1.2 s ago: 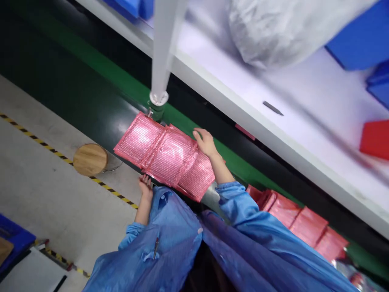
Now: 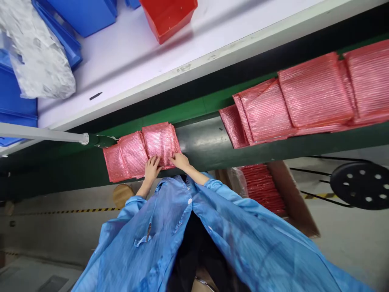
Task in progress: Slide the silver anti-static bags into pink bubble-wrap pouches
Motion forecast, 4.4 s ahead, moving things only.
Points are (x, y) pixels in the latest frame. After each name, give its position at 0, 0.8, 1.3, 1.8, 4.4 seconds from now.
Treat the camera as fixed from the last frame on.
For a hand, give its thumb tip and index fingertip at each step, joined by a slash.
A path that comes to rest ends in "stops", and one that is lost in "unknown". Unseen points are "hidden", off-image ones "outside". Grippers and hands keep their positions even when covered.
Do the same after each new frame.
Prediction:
stack of pink bubble-wrap pouches: (161, 145) (161, 145) (161, 145) (160, 144) (234, 103)
left hand: (164, 167)/(161, 158) (149, 152)/(152, 145) (156, 160)/(161, 155) (158, 164)/(160, 157) (260, 83)/(246, 96)
right hand: (168, 158)/(171, 159) (158, 139)/(166, 143) (170, 153)/(175, 155) (176, 150)/(181, 148) (284, 132)/(266, 129)

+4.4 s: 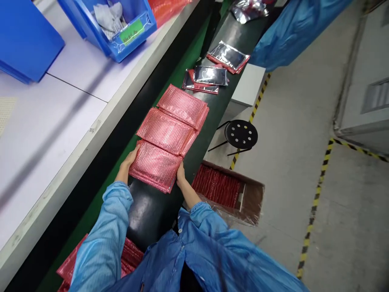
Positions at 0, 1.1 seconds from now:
stack of pink bubble-wrap pouches: (155, 165) (146, 175)
left hand: (139, 145)/(142, 153) (129, 182)/(140, 175)
right hand: (181, 159)/(174, 160) (170, 167)/(170, 171)

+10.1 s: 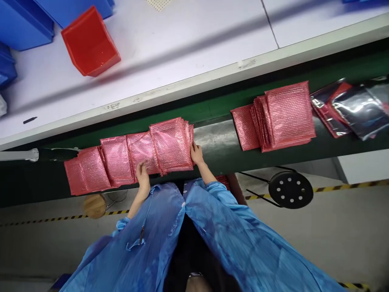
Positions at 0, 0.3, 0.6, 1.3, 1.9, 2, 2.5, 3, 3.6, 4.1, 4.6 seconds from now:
stack of pink bubble-wrap pouches: (171, 145) (169, 146) (166, 147) (113, 185) stops
pink bubble-wrap pouch with silver bag inside: (143, 152) (143, 152) (143, 152) (144, 151) (127, 144) (128, 149) (120, 154) (116, 160) (122, 168) (125, 172) (124, 178)
left hand: (145, 165)/(145, 163) (144, 182)/(146, 182) (144, 176)/(144, 174) (136, 167)/(136, 166) (93, 161)/(87, 147) (96, 155)/(103, 144) (76, 163)/(91, 157) (97, 168)/(104, 169) (107, 175)/(112, 173) (113, 181)/(115, 171) (104, 181)/(109, 171)
right hand: (191, 145)/(191, 143) (193, 144)/(192, 144) (194, 146)/(193, 146) (160, 168)/(161, 157) (125, 144)/(132, 146) (123, 144)/(131, 144) (121, 152)/(131, 147) (103, 171)/(102, 164) (104, 188)/(115, 186) (108, 190)/(116, 188) (108, 193)/(111, 193)

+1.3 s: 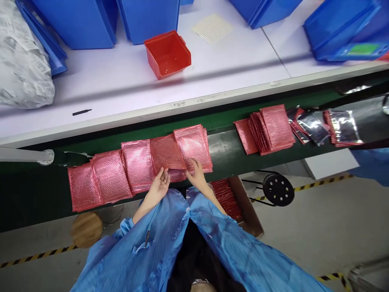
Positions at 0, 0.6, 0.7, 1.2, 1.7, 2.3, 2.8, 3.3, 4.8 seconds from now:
pink bubble-wrap pouch with silver bag inside: (167, 154) (168, 142) (170, 147) (174, 148) (169, 155) (171, 164) (172, 169) (176, 174) (168, 159)
left hand: (162, 170)/(162, 169) (146, 155)/(133, 143) (151, 149)/(148, 141) (150, 151)/(151, 150) (160, 160)/(157, 164) (160, 170)/(160, 170) (162, 178)/(158, 169) (163, 175)/(160, 167) (151, 173)/(153, 172)
right hand: (187, 170)/(187, 159) (181, 138)/(182, 142) (185, 137)/(183, 139) (208, 137)/(202, 137) (184, 158)/(180, 151) (183, 177)/(184, 177) (183, 180)/(183, 180) (183, 183)/(181, 184) (168, 176)/(171, 181)

